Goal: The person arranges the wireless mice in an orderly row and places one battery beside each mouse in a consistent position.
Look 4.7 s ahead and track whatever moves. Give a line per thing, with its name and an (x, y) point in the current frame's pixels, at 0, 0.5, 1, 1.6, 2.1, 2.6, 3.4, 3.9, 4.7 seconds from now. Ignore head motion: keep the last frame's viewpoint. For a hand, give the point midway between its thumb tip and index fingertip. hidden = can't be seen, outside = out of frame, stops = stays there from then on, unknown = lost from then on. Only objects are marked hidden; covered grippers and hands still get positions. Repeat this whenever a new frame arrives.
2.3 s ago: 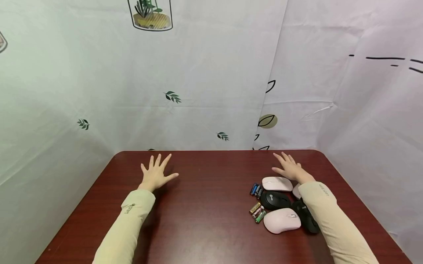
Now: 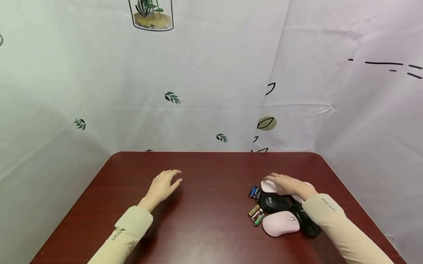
slim white mouse: (274, 187) (273, 187) (272, 180) (250, 177) (219, 182) (181, 180) (169, 187) (174, 186) (175, 185)
left hand: (177, 178) (177, 180) (172, 182) (164, 182) (163, 184) (163, 178) (164, 179) (161, 184) (161, 185)
right hand: (269, 189) (269, 190) (266, 182) (238, 173) (207, 176) (172, 172) (161, 179) (167, 179) (168, 178)

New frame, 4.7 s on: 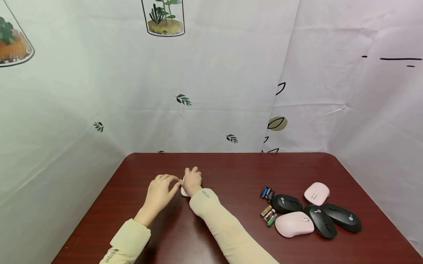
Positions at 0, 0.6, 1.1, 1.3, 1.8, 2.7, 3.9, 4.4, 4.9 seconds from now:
black mouse with white logo: (287, 204) (287, 204) (287, 204) (287, 204) (287, 204) (287, 204) (284, 199) (282, 196) (273, 188)
left hand: (174, 184) (180, 182) (194, 180) (194, 180) (191, 185) stops
right hand: (180, 177) (189, 171) (207, 169) (216, 169) (245, 165) (280, 192) (279, 201) (279, 202) (270, 193)

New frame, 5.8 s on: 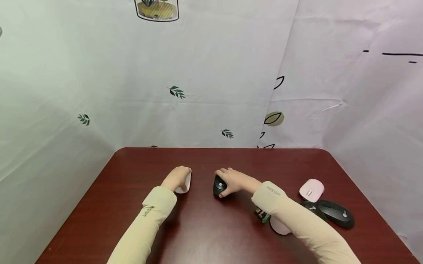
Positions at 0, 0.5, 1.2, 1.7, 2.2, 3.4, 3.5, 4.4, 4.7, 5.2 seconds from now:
black mouse with white logo: (221, 185) (216, 182) stops
right hand: (214, 187) (209, 185) (208, 185) (208, 185) (208, 185) (217, 171) (222, 171) (281, 183) (302, 195) (326, 216)

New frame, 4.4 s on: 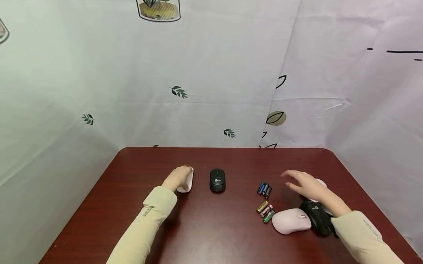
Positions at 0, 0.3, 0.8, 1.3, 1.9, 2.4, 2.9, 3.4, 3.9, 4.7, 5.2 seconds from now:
black mouse with white logo: (340, 214) (340, 214) (340, 215) (339, 214) (340, 209) (320, 187) (276, 171) (256, 170) (249, 176) (250, 179) (250, 180)
left hand: (186, 183) (186, 183) (186, 183) (186, 182) (186, 183) (186, 183) (186, 183) (187, 182) (187, 181) (187, 183) (205, 178)
right hand: (283, 182) (304, 195) (329, 217) (328, 215) (329, 209) (309, 181) (267, 165) (248, 163) (240, 168) (239, 171) (239, 172)

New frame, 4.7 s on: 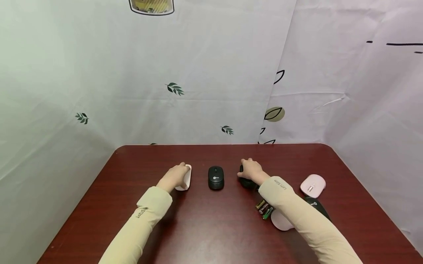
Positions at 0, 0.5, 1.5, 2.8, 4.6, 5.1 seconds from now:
left hand: (184, 182) (202, 177) (218, 182) (217, 179) (178, 180) (177, 181)
right hand: (237, 169) (237, 170) (237, 172) (239, 168) (280, 218) (284, 227)

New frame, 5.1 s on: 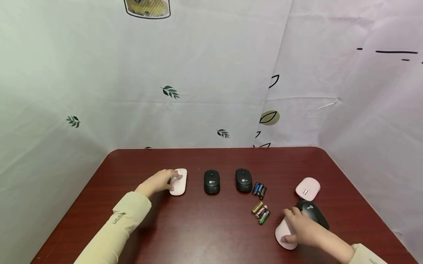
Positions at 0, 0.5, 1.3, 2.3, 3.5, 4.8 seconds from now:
large pale pink mouse: (288, 231) (286, 231) (250, 212) (181, 231) (171, 227) (170, 228)
right hand: (281, 230) (280, 233) (243, 214) (173, 240) (165, 238) (157, 236)

